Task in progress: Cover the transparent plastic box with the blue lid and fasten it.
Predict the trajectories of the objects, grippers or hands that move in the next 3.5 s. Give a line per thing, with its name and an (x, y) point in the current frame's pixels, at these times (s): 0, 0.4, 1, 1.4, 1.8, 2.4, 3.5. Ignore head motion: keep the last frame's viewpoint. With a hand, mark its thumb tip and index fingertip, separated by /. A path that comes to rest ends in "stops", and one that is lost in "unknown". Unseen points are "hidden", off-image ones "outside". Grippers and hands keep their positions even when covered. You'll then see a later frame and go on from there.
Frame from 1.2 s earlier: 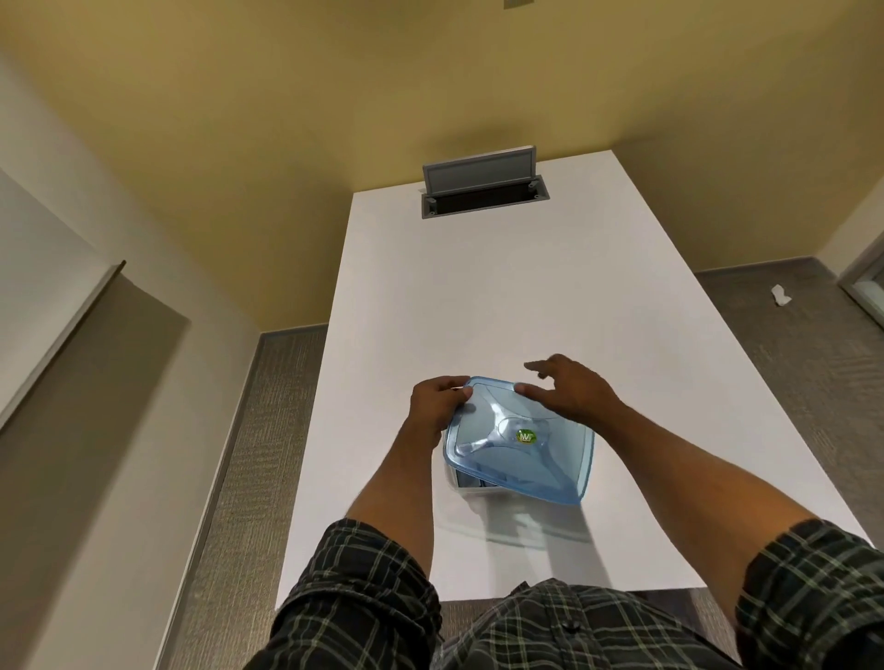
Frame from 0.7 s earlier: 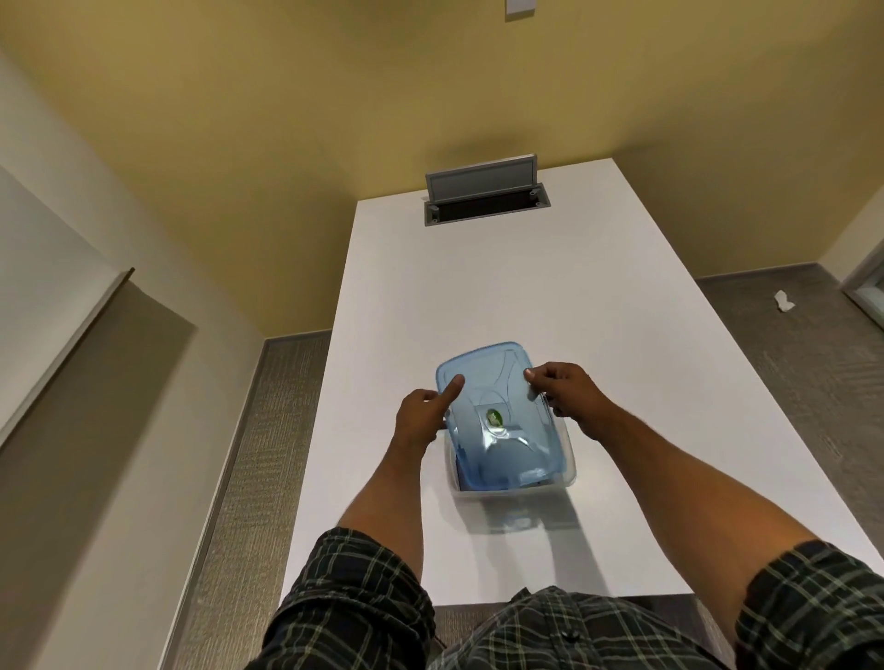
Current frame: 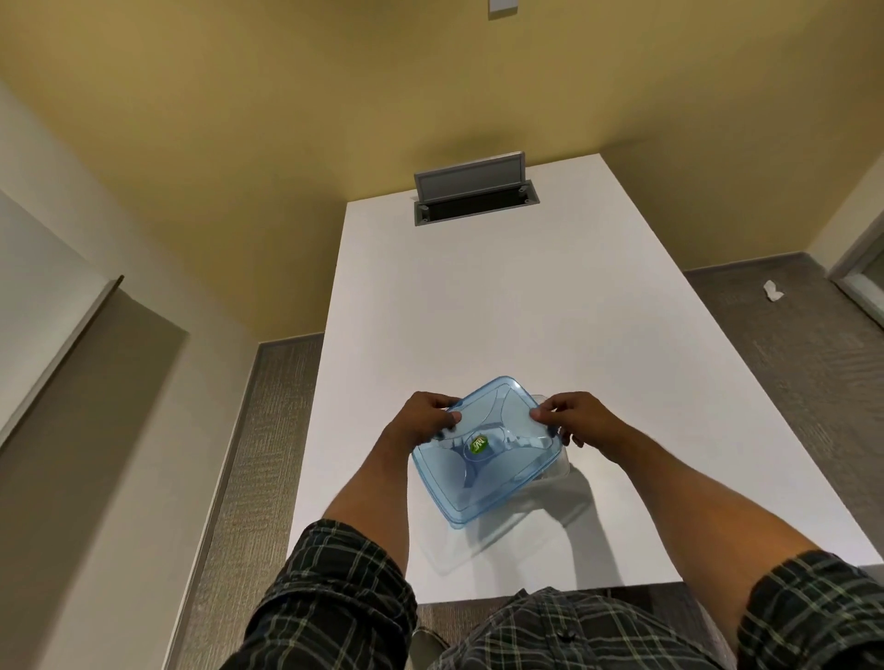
translucent blue plastic lid: (486, 449) (498, 446) stops
left hand: (457, 423)/(458, 411) (494, 456)/(467, 413) (485, 487)/(451, 410) (481, 483)/(450, 405) (483, 484)/(457, 402) (454, 489)/(454, 402) (456, 488)/(451, 405)
right hand: (532, 416)/(542, 424) (541, 429)/(558, 435) (547, 428)/(570, 434) (550, 443)/(569, 436) (554, 468)/(578, 454) (555, 472)/(548, 402) (555, 482)/(543, 386)

